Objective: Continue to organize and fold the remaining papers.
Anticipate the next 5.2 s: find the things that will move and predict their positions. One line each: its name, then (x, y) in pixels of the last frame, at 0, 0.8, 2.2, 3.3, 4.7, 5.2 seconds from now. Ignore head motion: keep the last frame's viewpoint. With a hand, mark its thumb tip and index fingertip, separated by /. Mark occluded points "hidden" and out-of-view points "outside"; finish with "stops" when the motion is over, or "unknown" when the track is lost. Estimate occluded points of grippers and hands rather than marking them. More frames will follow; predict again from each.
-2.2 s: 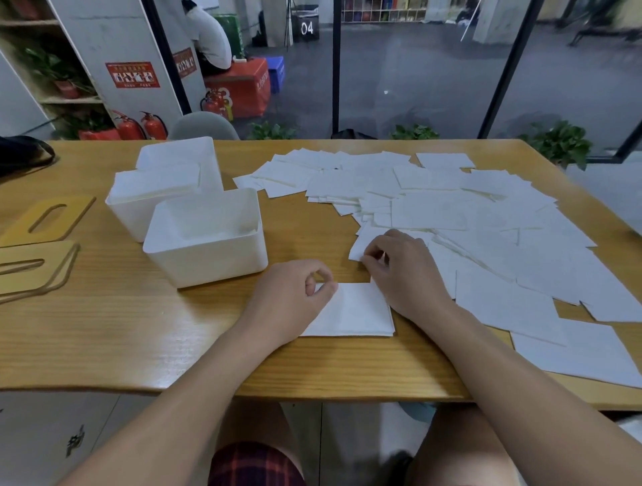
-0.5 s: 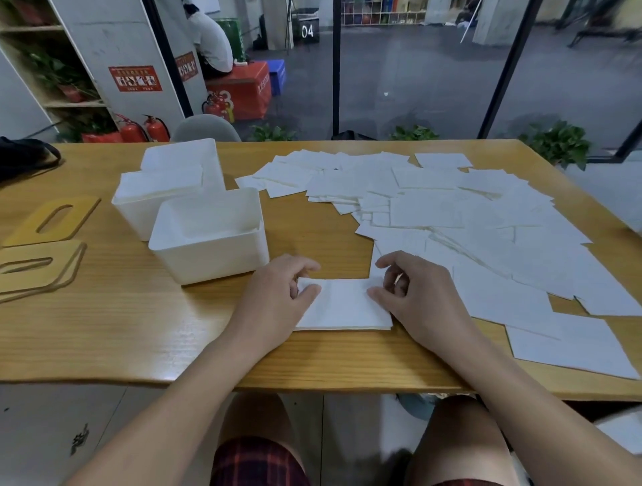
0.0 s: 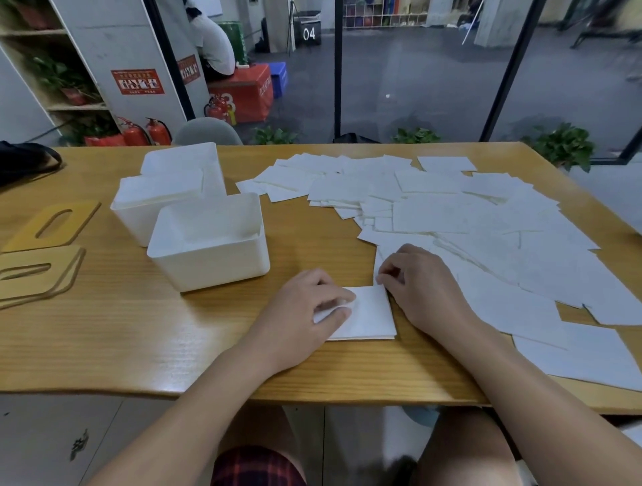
stack of white paper napkins: (355, 314) (355, 314) (346, 282) (337, 281) stops
white paper napkin: (395, 263) (362, 281) (347, 281) (340, 282) hidden hidden
white paper napkin: hidden hidden hidden (342, 213) (342, 220) (339, 276)
left hand: (348, 306)/(356, 296) (352, 250)/(365, 253) (349, 297)/(348, 252) (326, 220)/(325, 207) (321, 206)/(325, 214) (326, 252)/(330, 243)
right hand: (384, 277)/(382, 284) (370, 266)/(355, 252) (367, 241)/(370, 235) (366, 226)/(379, 239) (357, 195)/(364, 174) (356, 254)/(360, 248)

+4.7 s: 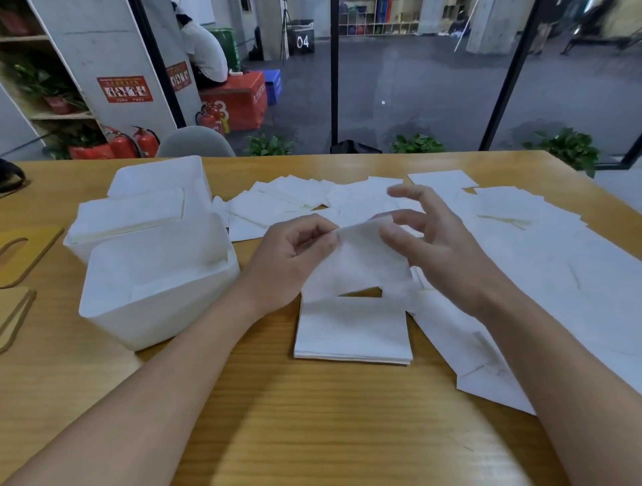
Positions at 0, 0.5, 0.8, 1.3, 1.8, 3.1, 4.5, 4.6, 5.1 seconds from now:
white paper napkin: (359, 258) (355, 327) (354, 326) (353, 327) (353, 327) hidden hidden hidden hidden
white paper napkin: hidden hidden hidden (341, 242) (341, 242) (356, 315) (355, 328) stops
white paper napkin: hidden hidden hidden hidden hidden hidden (382, 271) (381, 271) (368, 259)
left hand: (331, 237)/(336, 247) (338, 297)/(343, 284) (338, 297)/(338, 283) (330, 249)/(331, 251) (312, 246)/(315, 259) (343, 284)/(348, 265) (359, 291)/(359, 288) (359, 291)/(359, 288) (355, 253)/(360, 226)
right hand: (383, 228)/(387, 198) (378, 299)/(382, 291) (376, 305)/(385, 294) (369, 291)/(386, 294) (368, 288)/(379, 291) (376, 295)/(374, 284) (379, 256)/(382, 266) (379, 256)/(384, 266) (370, 247)/(373, 266)

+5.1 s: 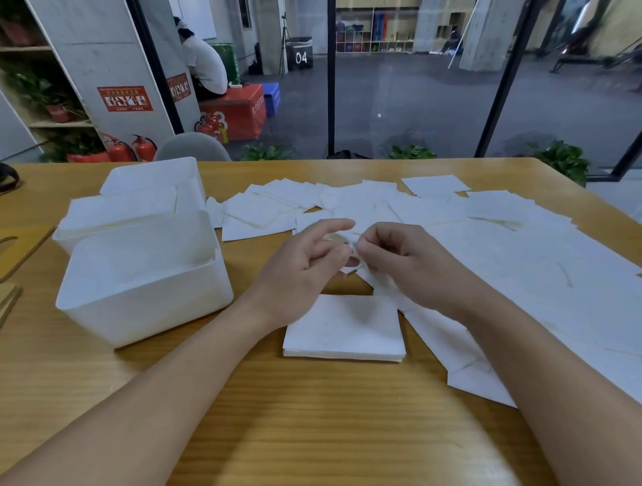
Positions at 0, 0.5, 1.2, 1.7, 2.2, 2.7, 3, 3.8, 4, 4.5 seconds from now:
white paper napkin: (359, 255) (342, 261) (345, 288) (347, 313) (348, 318) (348, 318) (348, 318) hidden hidden hidden
white paper napkin: hidden hidden hidden hidden (355, 226) (356, 226) (348, 250) (351, 289) (347, 313) (347, 319)
left hand: (345, 248)/(351, 222) (327, 234)/(340, 228) (329, 255)/(337, 253) (319, 284)/(331, 277) (319, 289)/(326, 287) (335, 277)/(332, 280) (332, 260)/(330, 220) (327, 252)/(324, 263) (326, 276)/(321, 285) (332, 288)/(326, 288)
right hand: (361, 242)/(364, 262) (359, 256)/(345, 208) (366, 255)/(367, 261) (372, 299)/(371, 285) (370, 260)/(380, 265) (363, 263)/(364, 243) (370, 252)/(364, 250) (371, 268)/(377, 271) (370, 289)/(379, 286) (372, 270)/(375, 260)

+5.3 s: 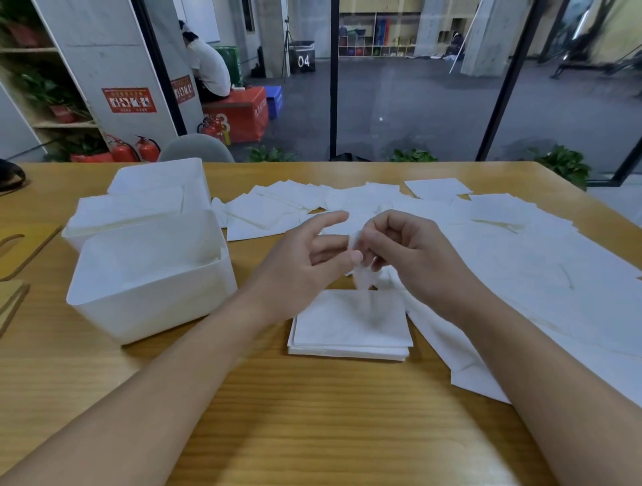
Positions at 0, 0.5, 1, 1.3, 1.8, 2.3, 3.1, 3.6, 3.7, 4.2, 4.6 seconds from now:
white paper napkin: (363, 263) (356, 256) (351, 298) (352, 315) (353, 317) (353, 317) (353, 317) hidden hidden hidden hidden
white paper napkin: hidden hidden hidden (343, 255) (341, 253) (341, 254) (342, 239) (355, 295) (357, 304) (354, 314) (354, 316)
left hand: (354, 254)/(344, 214) (330, 231)/(341, 219) (322, 258)/(332, 263) (324, 279)/(327, 281) (331, 270)/(334, 276) (322, 248)/(318, 249) (330, 238)/(328, 189) (339, 268)/(336, 254) (336, 270)/(340, 263) (330, 292)/(321, 285) (335, 287)/(324, 289)
right hand: (371, 232)/(364, 244) (367, 240)/(364, 208) (376, 273)/(374, 270) (376, 293)/(377, 285) (359, 268)/(347, 266) (362, 261)/(353, 252) (371, 241)/(369, 215) (380, 268)/(374, 261) (377, 278)/(373, 274) (383, 296)/(384, 291) (361, 282)/(346, 280)

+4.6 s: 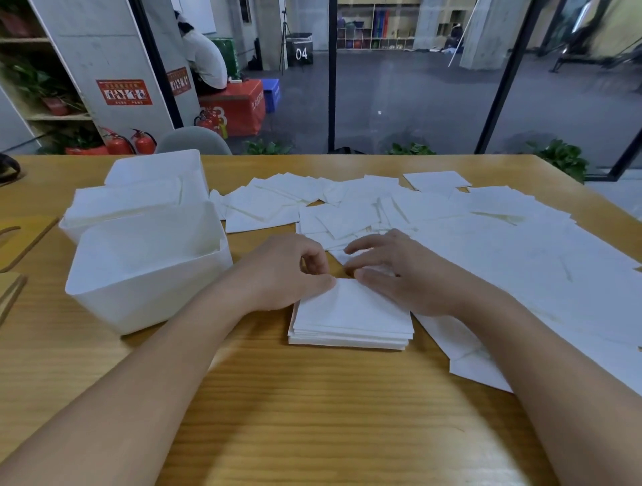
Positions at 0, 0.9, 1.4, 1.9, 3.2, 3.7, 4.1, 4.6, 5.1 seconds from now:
white paper napkin: (343, 251) (336, 244) (339, 246) (353, 250) (354, 306) (354, 306) (354, 306) hidden hidden
white paper napkin: hidden hidden hidden hidden (332, 254) (332, 253) (350, 247) (357, 263) (353, 306)
left hand: (335, 278)/(323, 280) (331, 240)/(333, 208) (322, 241)/(300, 173) (327, 235)/(325, 185) (326, 259)/(309, 246) (315, 247)/(310, 248) (327, 227)/(340, 204) (318, 235)/(317, 243) (330, 279)/(325, 268)
right hand: (360, 273)/(345, 271) (363, 251)/(357, 246) (383, 231)/(375, 228) (386, 238)/(381, 240) (372, 283)/(389, 279) (368, 284)/(375, 282) (361, 248)/(360, 210) (399, 243)/(397, 236) (390, 295)/(389, 273)

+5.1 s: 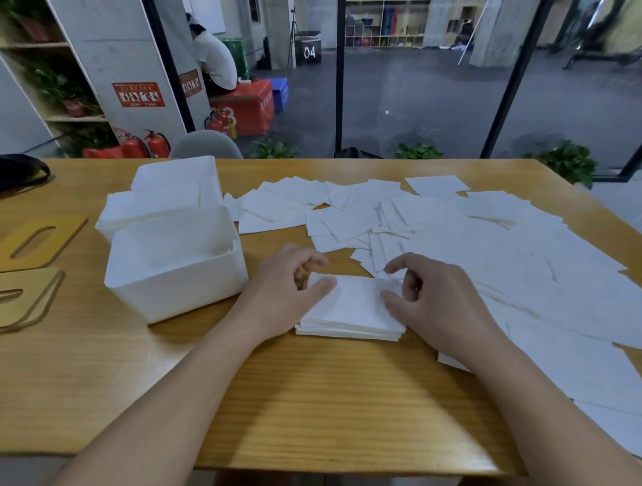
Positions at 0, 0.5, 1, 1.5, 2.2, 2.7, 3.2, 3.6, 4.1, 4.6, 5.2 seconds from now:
stack of white paper napkins: (350, 313) (351, 308) (350, 311) (350, 312) (342, 319) (336, 325) (334, 332) (333, 335) (338, 324) (330, 344) (173, 247)
left hand: (333, 277)/(328, 267) (347, 309)/(341, 272) (352, 313)/(332, 267) (328, 317)/(320, 285) (316, 344)/(309, 292) (310, 346)/(290, 277) (315, 348)/(292, 275) (314, 350)/(294, 277) (302, 304)/(272, 262) (286, 344)/(283, 332) (134, 264)/(126, 237)
right hand: (387, 292)/(386, 272) (363, 306)/(359, 266) (355, 318)/(362, 300) (367, 313)/(368, 281) (369, 305)/(378, 263) (356, 286)/(372, 268) (363, 283)/(363, 271) (369, 277)/(359, 272) (366, 316)/(377, 275) (378, 346)/(392, 346) (233, 249)/(230, 228)

